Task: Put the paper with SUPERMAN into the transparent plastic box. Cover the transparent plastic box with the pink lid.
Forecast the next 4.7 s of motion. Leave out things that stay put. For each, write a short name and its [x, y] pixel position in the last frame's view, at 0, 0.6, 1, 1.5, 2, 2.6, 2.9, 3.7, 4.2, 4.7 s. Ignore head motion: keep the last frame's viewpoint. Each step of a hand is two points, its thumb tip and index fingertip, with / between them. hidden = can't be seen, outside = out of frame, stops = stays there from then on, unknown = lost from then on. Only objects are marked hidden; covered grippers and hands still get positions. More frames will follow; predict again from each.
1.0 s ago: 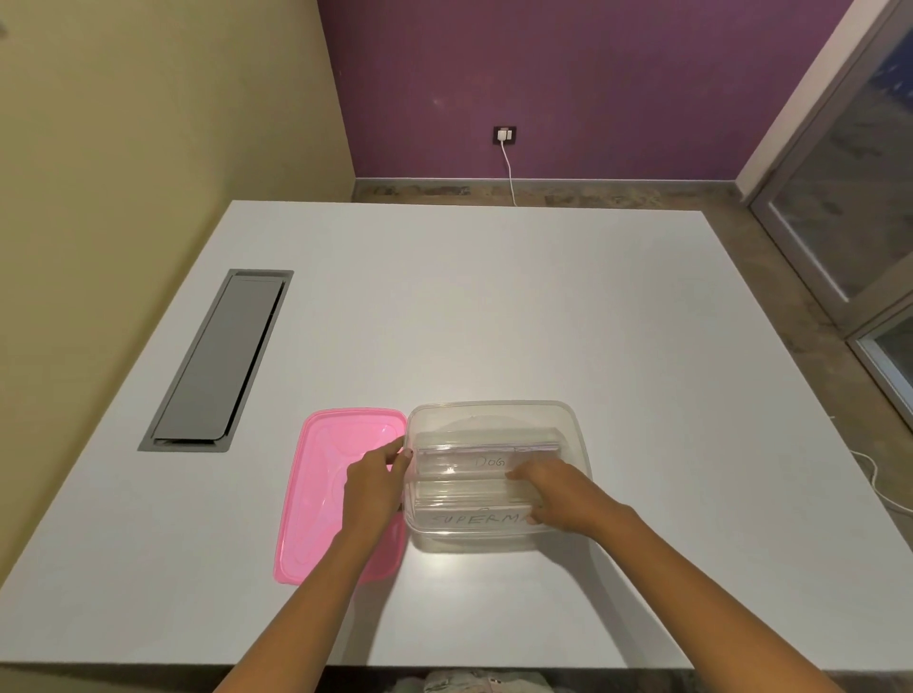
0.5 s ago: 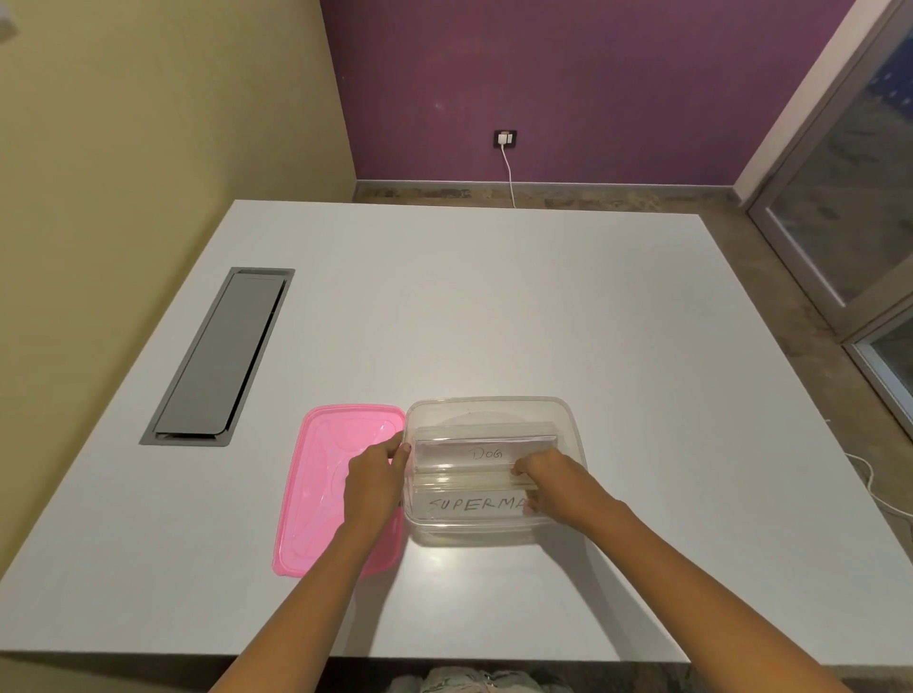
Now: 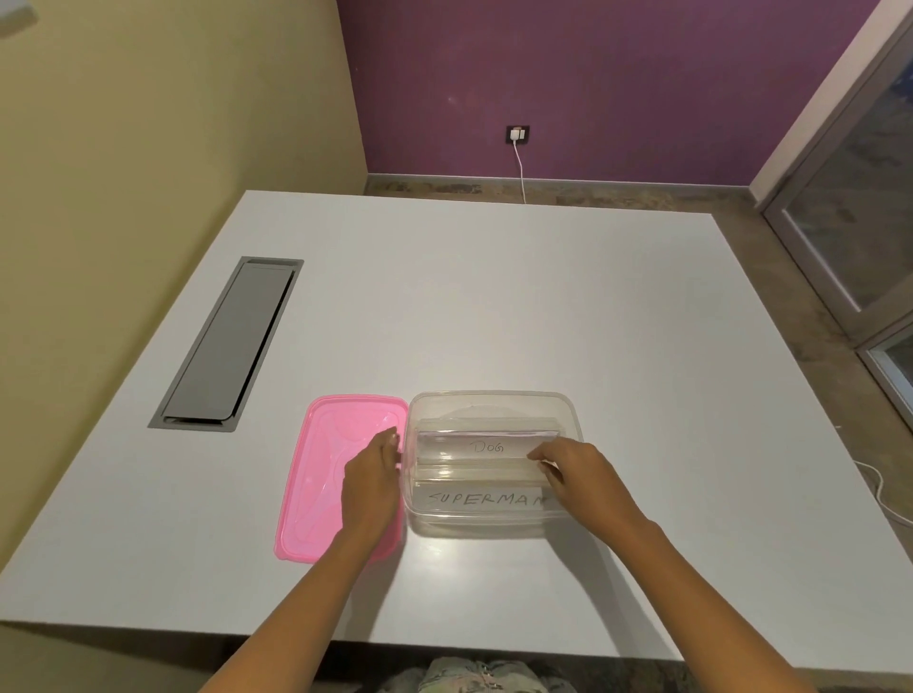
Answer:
pink plastic lid: [341, 476] [342, 473] [336, 437] [437, 337] [504, 386] [494, 435] [495, 447] stops
left hand: [386, 442]/[403, 446] [398, 532]/[386, 539] [355, 467]/[360, 470] [295, 359]/[320, 361] [367, 364]/[387, 385] [405, 378]/[421, 383] [435, 382]/[439, 380] [411, 418]/[406, 422] [412, 400]/[410, 407] [418, 366]/[414, 394]
right hand: [543, 462]/[529, 456] [507, 510]/[506, 507] [504, 510]/[503, 503] [535, 405]/[550, 365] [596, 420]/[619, 390] [581, 474]/[603, 460] [581, 482]/[595, 477] [586, 430]/[588, 439] [569, 391]/[559, 404] [573, 400]/[561, 404]

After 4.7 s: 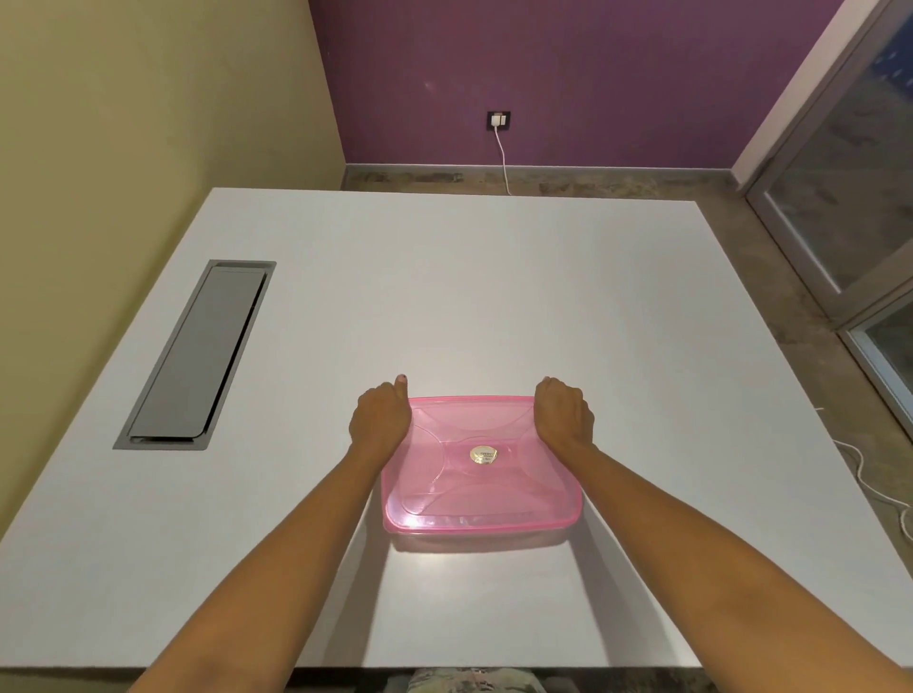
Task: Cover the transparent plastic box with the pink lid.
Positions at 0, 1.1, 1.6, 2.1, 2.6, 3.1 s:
left hand: [397, 375]/[395, 404] [378, 427]/[384, 454] [366, 437]/[383, 459] [365, 440]/[384, 462] [370, 436]/[379, 454] [389, 415]/[366, 391]
right hand: [559, 404]/[547, 408] [559, 402]/[549, 405] [560, 397]/[550, 403] [574, 432]/[576, 458] [574, 436]/[576, 448] [546, 411]/[553, 384]

